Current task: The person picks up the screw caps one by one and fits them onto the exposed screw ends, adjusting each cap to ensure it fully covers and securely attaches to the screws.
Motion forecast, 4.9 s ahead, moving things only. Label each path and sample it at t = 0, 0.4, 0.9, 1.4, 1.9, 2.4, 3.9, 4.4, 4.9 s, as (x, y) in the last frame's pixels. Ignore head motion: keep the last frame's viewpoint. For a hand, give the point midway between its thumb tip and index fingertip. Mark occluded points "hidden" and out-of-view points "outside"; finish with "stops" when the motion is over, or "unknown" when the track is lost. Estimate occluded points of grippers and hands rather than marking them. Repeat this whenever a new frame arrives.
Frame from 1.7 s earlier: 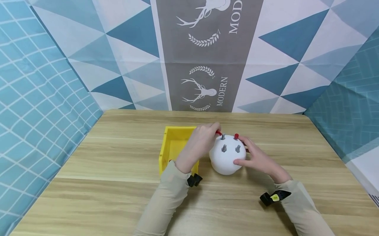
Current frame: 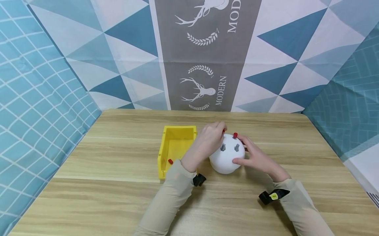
left hand: (222, 131) (222, 132) (222, 132) (222, 131) (221, 131) (221, 132) (220, 132) (214, 133) (206, 139)

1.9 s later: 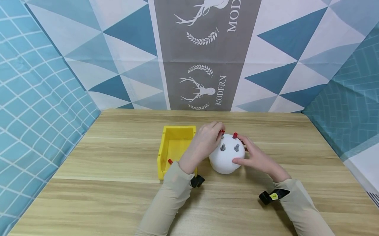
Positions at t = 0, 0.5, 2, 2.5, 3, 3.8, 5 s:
left hand: (221, 131) (220, 132) (220, 132) (214, 133) (206, 139) (188, 145) (175, 163)

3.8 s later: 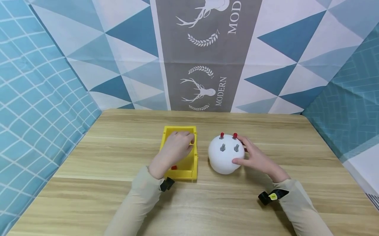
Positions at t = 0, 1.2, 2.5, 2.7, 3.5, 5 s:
left hand: (188, 145) (176, 163) (173, 164) (173, 164) (173, 162) (178, 156)

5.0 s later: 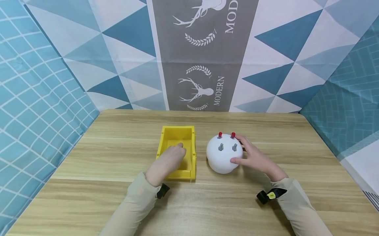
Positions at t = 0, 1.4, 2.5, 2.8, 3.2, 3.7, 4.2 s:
left hand: (176, 156) (181, 157) (188, 149) (191, 146) (198, 145) (202, 142) (210, 141)

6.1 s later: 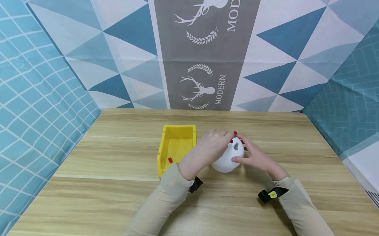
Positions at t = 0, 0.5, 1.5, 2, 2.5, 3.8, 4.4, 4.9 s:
left hand: (228, 140) (230, 142) (236, 144) (236, 145) (237, 144) (236, 144) (236, 144) (234, 141)

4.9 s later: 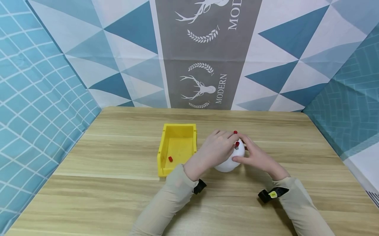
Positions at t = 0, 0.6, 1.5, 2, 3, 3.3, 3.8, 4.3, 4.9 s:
left hand: (234, 141) (225, 144) (219, 145) (218, 145) (196, 143) (187, 143) (180, 147) (175, 149) (172, 150)

